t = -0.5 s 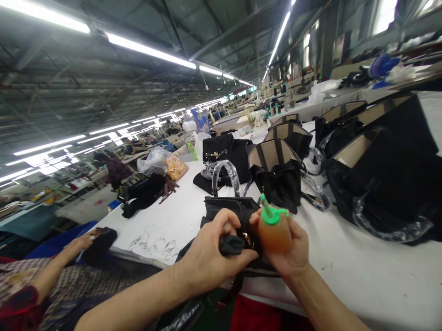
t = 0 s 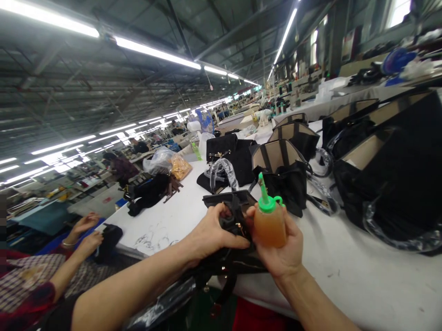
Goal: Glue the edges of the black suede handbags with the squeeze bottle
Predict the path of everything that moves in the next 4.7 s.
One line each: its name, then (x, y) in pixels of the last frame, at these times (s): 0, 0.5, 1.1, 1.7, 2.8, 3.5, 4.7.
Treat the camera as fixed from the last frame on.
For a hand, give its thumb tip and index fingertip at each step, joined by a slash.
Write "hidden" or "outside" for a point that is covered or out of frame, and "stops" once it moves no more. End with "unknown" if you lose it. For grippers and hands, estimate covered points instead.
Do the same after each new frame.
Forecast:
black suede handbag: (231, 241) (231, 241) (242, 237) (246, 241) (262, 294) (262, 298) (263, 301)
glue squeeze bottle with green nozzle: (269, 223) (270, 227) (334, 242) (390, 258) (421, 306) (428, 297) (397, 289)
left hand: (251, 245)/(237, 220) (224, 225)/(230, 227) (229, 207)/(227, 197) (251, 217)/(260, 206) (305, 246)/(303, 245) stops
right hand: (281, 203)/(267, 205) (282, 208)/(267, 206) (349, 221)/(331, 216) (404, 233)/(380, 230) (414, 302)/(409, 292) (412, 291)/(407, 283) (396, 286)/(392, 280)

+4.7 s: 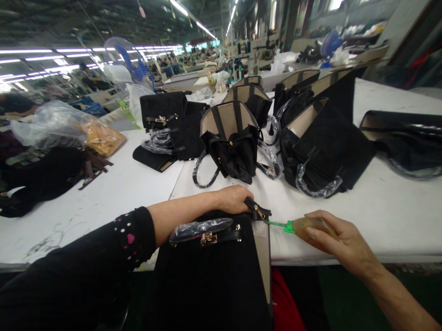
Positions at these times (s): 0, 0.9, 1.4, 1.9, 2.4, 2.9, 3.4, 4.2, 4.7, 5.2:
black suede handbag: (213, 269) (214, 269) (215, 269) (213, 270) (214, 270) (211, 255) (215, 218) (218, 225) (216, 224) (223, 215)
glue squeeze bottle with green nozzle: (311, 229) (314, 246) (318, 251) (321, 256) (324, 271) (317, 278) (301, 234) (301, 226) (299, 222) (300, 222)
left hand: (251, 211)/(250, 210) (250, 211)/(251, 210) (252, 211)/(250, 210) (252, 212)/(250, 210) (251, 211)/(249, 209) (236, 197)/(242, 200) (230, 185)/(235, 187) (235, 195)/(240, 193) (230, 197)/(239, 195) (233, 192)/(241, 193)
right hand: (311, 228)/(308, 223) (311, 242)/(307, 237) unknown

